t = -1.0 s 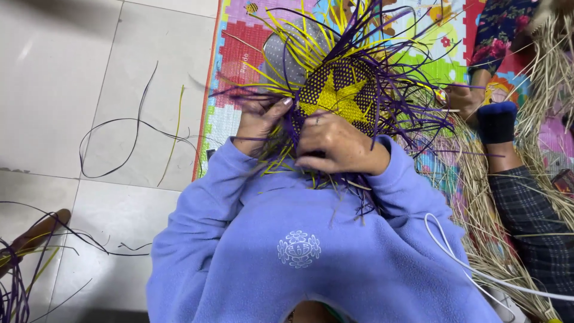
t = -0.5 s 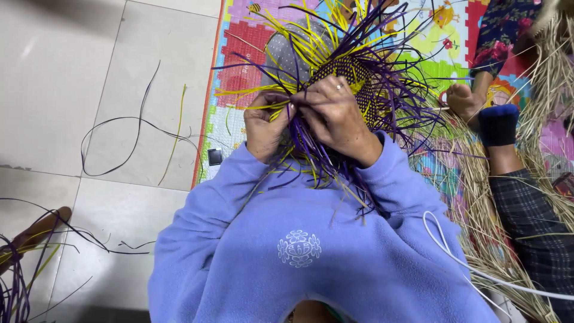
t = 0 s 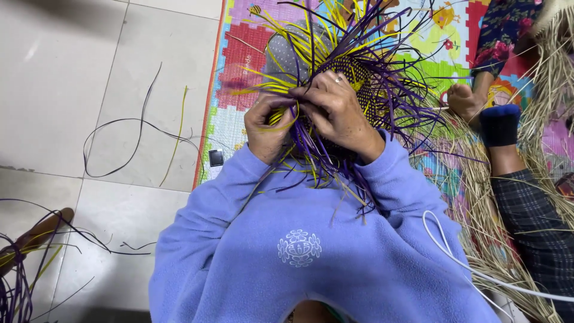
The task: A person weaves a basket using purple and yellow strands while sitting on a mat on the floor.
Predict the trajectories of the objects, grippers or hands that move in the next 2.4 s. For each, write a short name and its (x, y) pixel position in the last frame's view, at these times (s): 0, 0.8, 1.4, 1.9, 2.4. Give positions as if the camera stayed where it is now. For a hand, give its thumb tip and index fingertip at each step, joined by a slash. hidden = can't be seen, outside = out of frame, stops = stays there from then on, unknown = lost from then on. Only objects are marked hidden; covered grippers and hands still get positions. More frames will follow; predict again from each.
left hand: (295, 106)/(292, 103) (289, 94)/(287, 95) (274, 103)/(277, 107) (282, 106)/(286, 107) (284, 108)/(289, 106)
right hand: (300, 104)/(294, 94) (285, 131)/(272, 135) (305, 109)/(303, 95) (296, 105)/(293, 101) (292, 104)/(293, 101)

